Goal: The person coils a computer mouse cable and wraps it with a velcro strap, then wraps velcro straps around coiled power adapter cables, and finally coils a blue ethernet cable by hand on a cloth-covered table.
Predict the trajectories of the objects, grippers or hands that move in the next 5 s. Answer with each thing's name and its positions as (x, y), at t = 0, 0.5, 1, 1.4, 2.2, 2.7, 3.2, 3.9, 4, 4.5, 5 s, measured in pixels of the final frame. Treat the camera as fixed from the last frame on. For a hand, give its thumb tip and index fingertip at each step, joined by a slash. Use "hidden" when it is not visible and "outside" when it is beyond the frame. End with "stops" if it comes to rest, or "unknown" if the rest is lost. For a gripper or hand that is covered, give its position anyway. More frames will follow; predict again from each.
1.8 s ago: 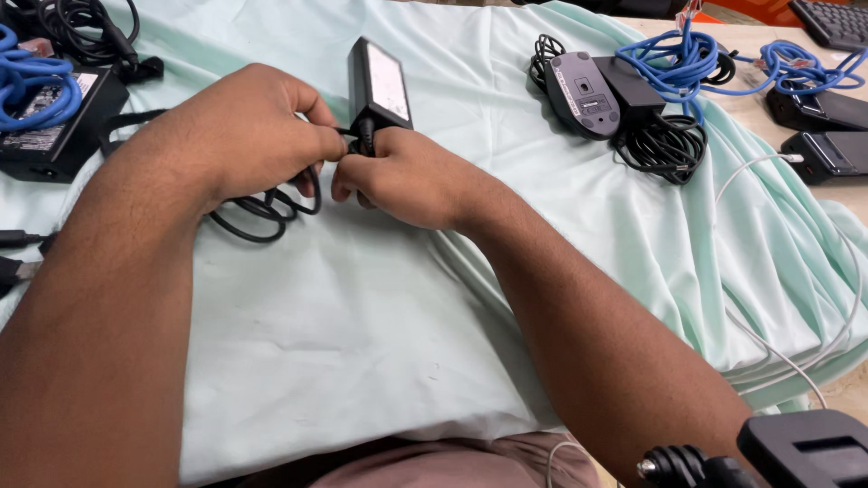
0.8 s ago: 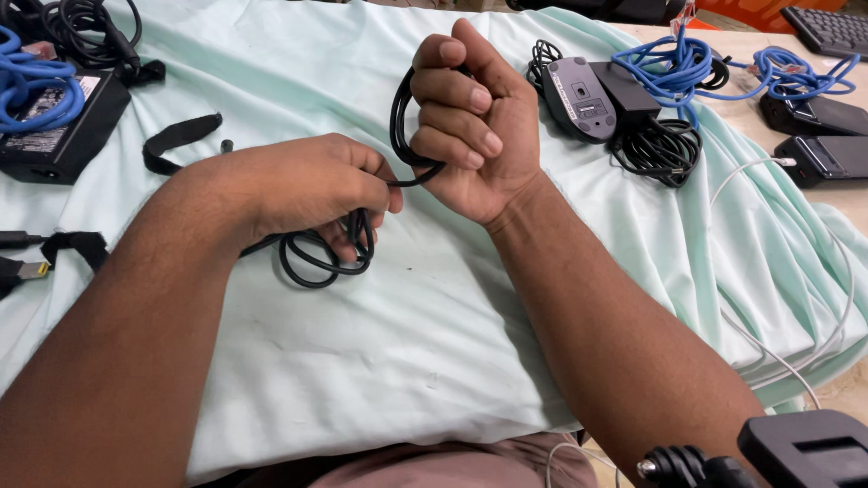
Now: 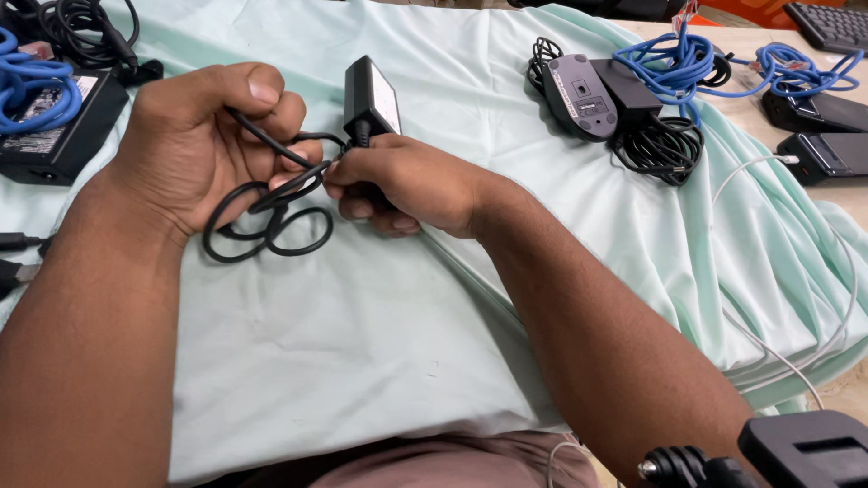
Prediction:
black power adapter with cable and attached velcro strap: (364, 129) (406, 134) (415, 130) (403, 134) (404, 102) (416, 132) (418, 135) (365, 141) (371, 142) (411, 110) (389, 125)
left hand: (268, 88)/(224, 126) (329, 102)/(305, 143) (320, 99)/(322, 134) (321, 112)/(328, 118) (304, 44)/(299, 133) (343, 132)/(370, 142) (370, 192)/(377, 160) (291, 147)/(336, 135) (303, 143)/(342, 118) (351, 192)/(372, 154) (390, 200)/(409, 216)
right hand: (332, 170)/(346, 205) (383, 53)/(315, 122) (434, 60)/(407, 30) (447, 71)/(428, 69) (365, 125)/(352, 72) (473, 35)/(437, 17) (391, 152)/(399, 194) (356, 213)/(370, 231) (360, 193)/(375, 212) (419, 146)/(351, 107) (483, 34)/(463, 81)

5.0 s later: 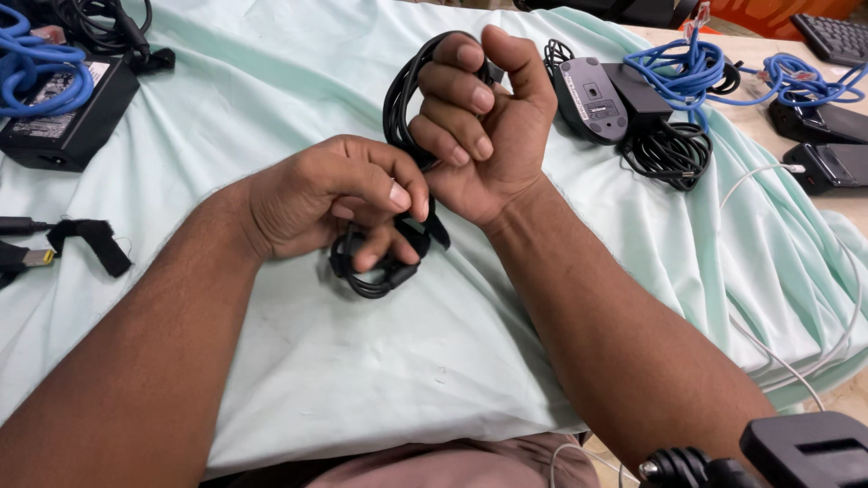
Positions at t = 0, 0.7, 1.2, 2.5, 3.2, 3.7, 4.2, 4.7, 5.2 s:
black power adapter with cable and attached velcro strap: (400, 115) (369, 120) (445, 98) (407, 113) (398, 117) (392, 111) (386, 90) (397, 93) (408, 119)
left hand: (399, 192)/(417, 209) (307, 106)/(337, 82) (425, 173)/(418, 208) (382, 118)/(403, 132) (366, 99)/(409, 116) (383, 107)/(401, 92) (388, 96)/(386, 58) (364, 64)/(391, 48) (390, 97)/(404, 80)
right hand: (498, 25)/(477, 72) (338, 165)/(339, 186) (500, 12)/(414, 53) (467, 25)/(477, 113) (450, 37)/(465, 116) (413, 28)/(425, 92) (413, 35)/(439, 102) (461, 22)/(487, 96) (452, 45)/(479, 105)

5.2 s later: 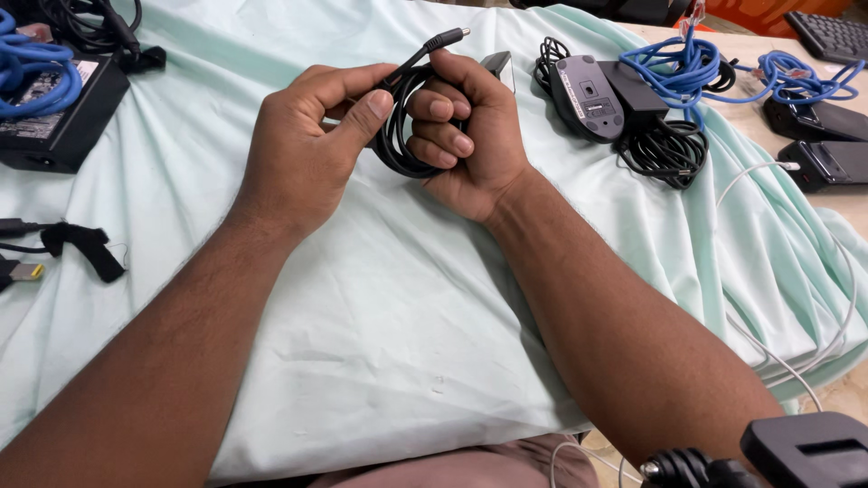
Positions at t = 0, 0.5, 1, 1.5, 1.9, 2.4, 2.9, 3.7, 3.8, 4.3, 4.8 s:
black power adapter with cable and attached velcro strap: (400, 119) (403, 141) (400, 134) (407, 128) (392, 121) (390, 103) (388, 100) (384, 113) (381, 113) (379, 105) (413, 75)
left hand: (382, 98)/(395, 80) (401, 135)/(405, 116) (376, 109)/(380, 110) (369, 124)/(372, 107) (378, 140)/(399, 58) (367, 87)/(365, 67) (365, 81)/(352, 82) (369, 109)/(379, 79) (360, 115)/(366, 91) (368, 86)/(353, 64) (361, 93)/(375, 112)
right hand: (443, 45)/(471, 105) (426, 86)/(469, 137) (386, 90)/(382, 122) (392, 124)/(408, 150) (410, 150)/(419, 163) (376, 90)/(397, 62) (367, 90)/(367, 26) (401, 126)/(387, 134) (387, 143)/(374, 134) (375, 63)/(384, 45) (458, 40)/(439, 63)

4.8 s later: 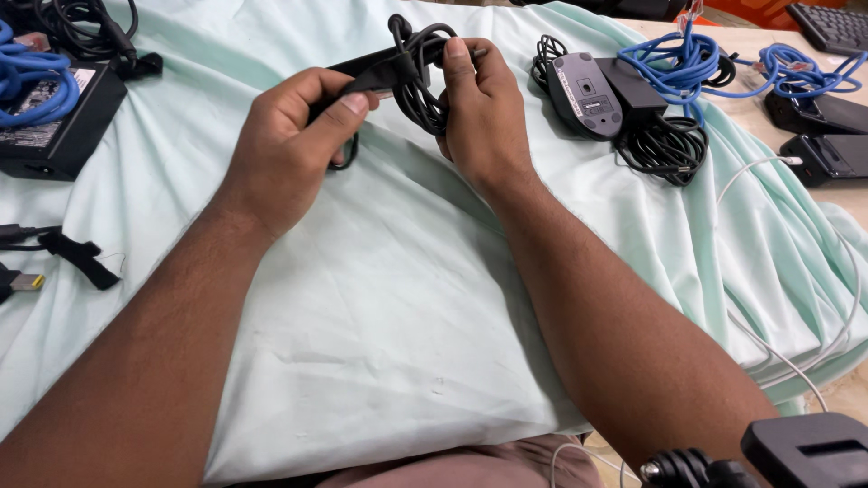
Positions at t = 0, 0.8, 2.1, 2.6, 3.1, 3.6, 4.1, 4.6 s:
black power adapter with cable and attached velcro strap: (411, 79) (427, 78) (448, 74) (401, 83) (393, 80) (373, 74) (355, 89) (355, 92)
left hand: (360, 98)/(374, 116) (339, 90)/(328, 85) (438, 85)/(441, 37) (366, 81)/(374, 93) (362, 91)/(360, 97) (380, 99)/(351, 116) (366, 116)/(377, 106) (369, 104)/(366, 109)
right hand: (455, 44)/(438, 66) (467, 48)/(451, 75) (425, 50)/(437, 43) (441, 49)/(441, 53) (428, 58)/(434, 59) (405, 55)/(419, 41) (385, 72)/(397, 54) (381, 75)/(395, 54)

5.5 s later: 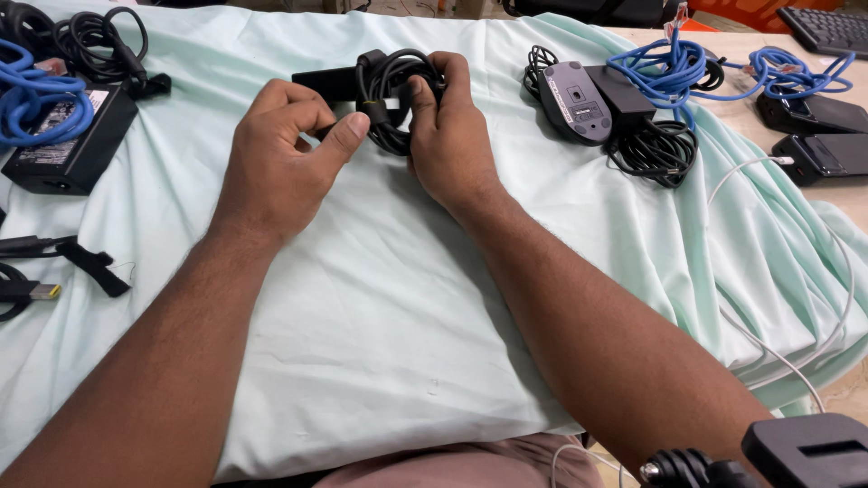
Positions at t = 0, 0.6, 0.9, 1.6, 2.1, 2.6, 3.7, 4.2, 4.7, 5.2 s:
black power adapter with cable and attached velcro strap: (382, 95) (374, 90) (362, 102) (370, 106) (384, 111) (392, 109) (390, 109) (390, 102) (383, 110) (381, 108)
left hand: (364, 118)/(341, 154) (374, 112)/(379, 139) (357, 121)/(355, 159) (334, 120)/(324, 112) (365, 152)/(383, 129) (385, 176)/(393, 148) (371, 167)/(356, 183) (402, 178)/(384, 171) (365, 198)/(374, 152) (355, 153)/(359, 121)
right hand: (416, 90)/(428, 77) (396, 90)/(412, 67) (377, 114)/(393, 77) (377, 124)/(396, 81) (378, 118)/(393, 87) (391, 122)/(395, 112) (398, 95)/(407, 104) (406, 107)/(425, 99) (384, 128)/(405, 100) (392, 135)/(405, 99)

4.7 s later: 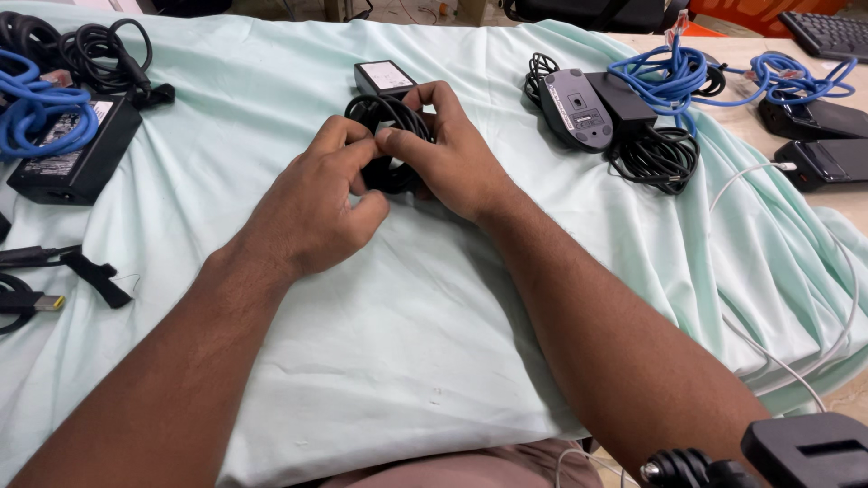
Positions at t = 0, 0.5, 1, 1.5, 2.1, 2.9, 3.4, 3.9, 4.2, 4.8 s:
left hand: (367, 205)/(375, 160) (357, 161)/(361, 130) (381, 156)/(384, 120) (377, 165)/(396, 150) (359, 171)/(356, 182) (368, 165)/(360, 190) (377, 161)/(374, 153) (367, 169)/(384, 149) (367, 165)/(367, 153) (376, 186)/(373, 161)
right hand: (386, 136)/(406, 109) (394, 143)/(406, 107) (392, 126)/(405, 105) (382, 137)/(392, 115) (382, 139)/(396, 88) (362, 134)/(401, 86) (374, 131)/(386, 90) (378, 153)/(385, 88) (389, 162)/(383, 89) (397, 159)/(394, 86)

